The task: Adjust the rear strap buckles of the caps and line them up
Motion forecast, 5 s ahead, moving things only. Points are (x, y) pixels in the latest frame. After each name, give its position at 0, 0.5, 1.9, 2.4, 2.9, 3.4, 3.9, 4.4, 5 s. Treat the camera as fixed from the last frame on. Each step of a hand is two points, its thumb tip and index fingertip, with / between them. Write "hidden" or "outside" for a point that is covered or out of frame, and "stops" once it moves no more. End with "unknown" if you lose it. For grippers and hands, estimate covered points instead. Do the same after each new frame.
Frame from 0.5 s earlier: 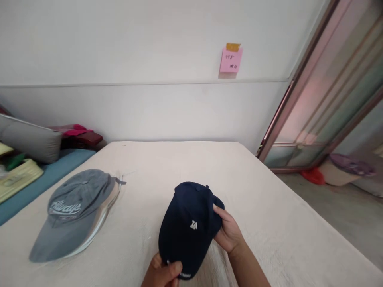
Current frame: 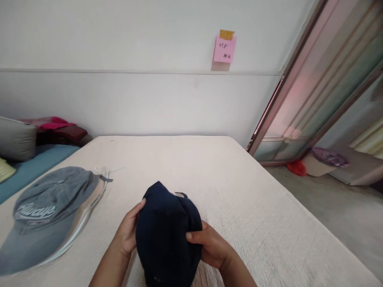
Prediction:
navy baseball cap: (168, 235) (149, 252) (168, 263) (169, 268) (170, 270) (171, 271) (170, 271) (171, 272) (174, 277)
left hand: (147, 200)/(156, 204) (144, 207)/(146, 208) (165, 214)/(169, 216) (164, 220)/(167, 219) (164, 221)/(168, 223) (165, 221)/(170, 219) (166, 221)/(171, 221) (165, 222)/(170, 221) (168, 227)/(172, 225)
right hand: (187, 239)/(178, 219) (177, 265)/(163, 248) (185, 205)/(181, 213) (174, 230)/(177, 232) (181, 217)/(186, 221) (181, 224)/(185, 226) (181, 216)/(187, 223) (180, 222)/(185, 227) (180, 225)/(183, 232)

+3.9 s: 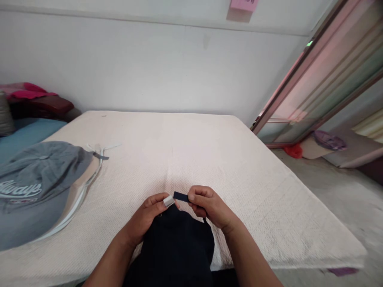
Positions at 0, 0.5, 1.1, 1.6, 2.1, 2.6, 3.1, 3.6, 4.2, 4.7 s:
navy baseball cap: (176, 248) (176, 249) (180, 252) (180, 254) (180, 255) (179, 254) (179, 256) stops
left hand: (170, 201)/(176, 200) (169, 201)/(174, 200) (173, 206)/(176, 204) (176, 208)/(181, 210) (178, 209)/(180, 216) (176, 208)/(180, 212) (177, 209)/(179, 214) (180, 210)/(180, 219) (179, 211)/(180, 216) (179, 213)/(180, 217)
right hand: (188, 196)/(193, 203) (186, 202)/(191, 207) (187, 205)/(189, 212) (187, 210)/(191, 213) (186, 209)/(189, 212) (186, 202)/(189, 208) (185, 204)/(188, 211) (185, 207)/(189, 213) (186, 210)/(188, 215) (187, 205)/(187, 207)

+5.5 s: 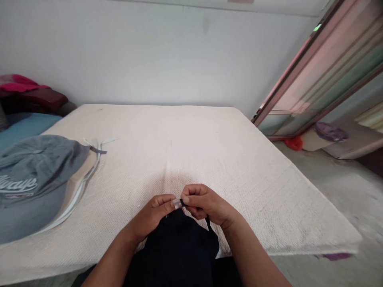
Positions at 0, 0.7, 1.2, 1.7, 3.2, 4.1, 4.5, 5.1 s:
left hand: (178, 201)/(177, 211) (177, 201)/(180, 214) (178, 201)/(171, 203) (174, 202)/(166, 200) (172, 196)/(170, 205) (167, 190)/(172, 205) (172, 202)/(169, 210) (176, 210)/(171, 211)
right hand: (183, 199)/(186, 203) (182, 195)/(176, 199) (180, 188)/(182, 201) (180, 194)/(179, 199) (184, 194)/(185, 203) (184, 198)/(188, 204) (183, 197)/(188, 203) (180, 200)/(185, 204)

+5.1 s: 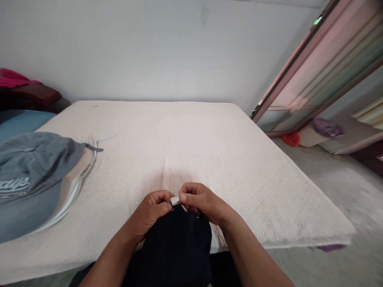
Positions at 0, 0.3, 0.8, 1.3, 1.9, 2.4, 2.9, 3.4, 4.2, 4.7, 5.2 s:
navy baseball cap: (177, 243) (178, 244) (177, 244) (177, 246) (176, 250) (173, 244) (188, 222) (155, 180) (218, 135) (239, 131) (239, 131)
left hand: (174, 207)/(170, 208) (170, 205)/(173, 207) (175, 197)/(171, 207) (178, 203)/(166, 209) (174, 200)/(170, 206) (171, 199)/(163, 198) (166, 193)/(177, 198) (134, 178)/(139, 164) (161, 180)/(165, 175) (145, 180)/(144, 177) (67, 194)/(61, 195)
right hand: (179, 197)/(184, 201) (180, 199)/(184, 199) (182, 197)/(184, 199) (178, 203)/(179, 198) (178, 208)/(178, 203) (180, 200)/(179, 199) (208, 168)/(206, 172) (203, 176)/(194, 186) (240, 149)/(244, 155) (253, 154)/(256, 153) (217, 172)/(215, 169)

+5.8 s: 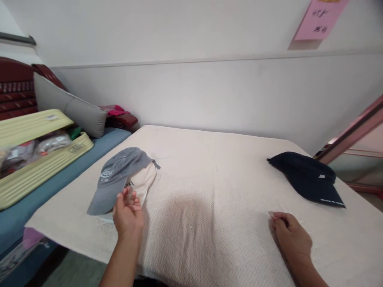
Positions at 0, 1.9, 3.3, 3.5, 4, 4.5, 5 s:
gray 'Always' baseball cap: (117, 178) (264, 277) (262, 282) (266, 284) (268, 285) (265, 284) (263, 284)
left hand: (123, 195)/(126, 192) (232, 231)/(237, 232) (240, 223)/(241, 217) (243, 222)/(245, 224) (242, 220)/(239, 221) (238, 217)/(236, 217) (236, 217)/(233, 217)
right hand: (276, 218)/(274, 216) (276, 226)/(248, 230) (267, 211)/(262, 209) (248, 220)/(245, 219) (253, 215)/(250, 218) (248, 219)/(246, 223) (247, 225)/(247, 229)

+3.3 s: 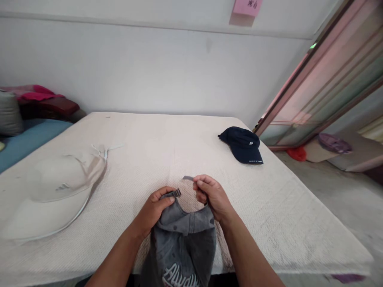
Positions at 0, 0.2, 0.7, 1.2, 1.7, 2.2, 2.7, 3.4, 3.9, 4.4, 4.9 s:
gray 'Always' baseball cap: (183, 243) (183, 244) (184, 245) (183, 244) (182, 245) (184, 246) (184, 248) (185, 251) (184, 252) (185, 253) (188, 254)
left hand: (176, 198)/(179, 192) (178, 196)/(181, 197) (177, 195)/(176, 196) (174, 193)/(174, 193) (173, 193)/(172, 194) (174, 194)/(174, 197) (175, 195)/(174, 199) (177, 197)/(175, 201) (176, 200)/(175, 204) (176, 203)/(177, 201) (180, 202)/(180, 203)
right hand: (198, 181)/(196, 180) (182, 193)/(182, 193) (186, 188)/(185, 191) (183, 193)/(183, 196) (183, 197)/(183, 201) (184, 190)/(184, 193) (180, 193)/(184, 199) (180, 196)/(184, 201) (179, 199)/(176, 195) (180, 203)/(178, 199) (186, 197)/(187, 194)

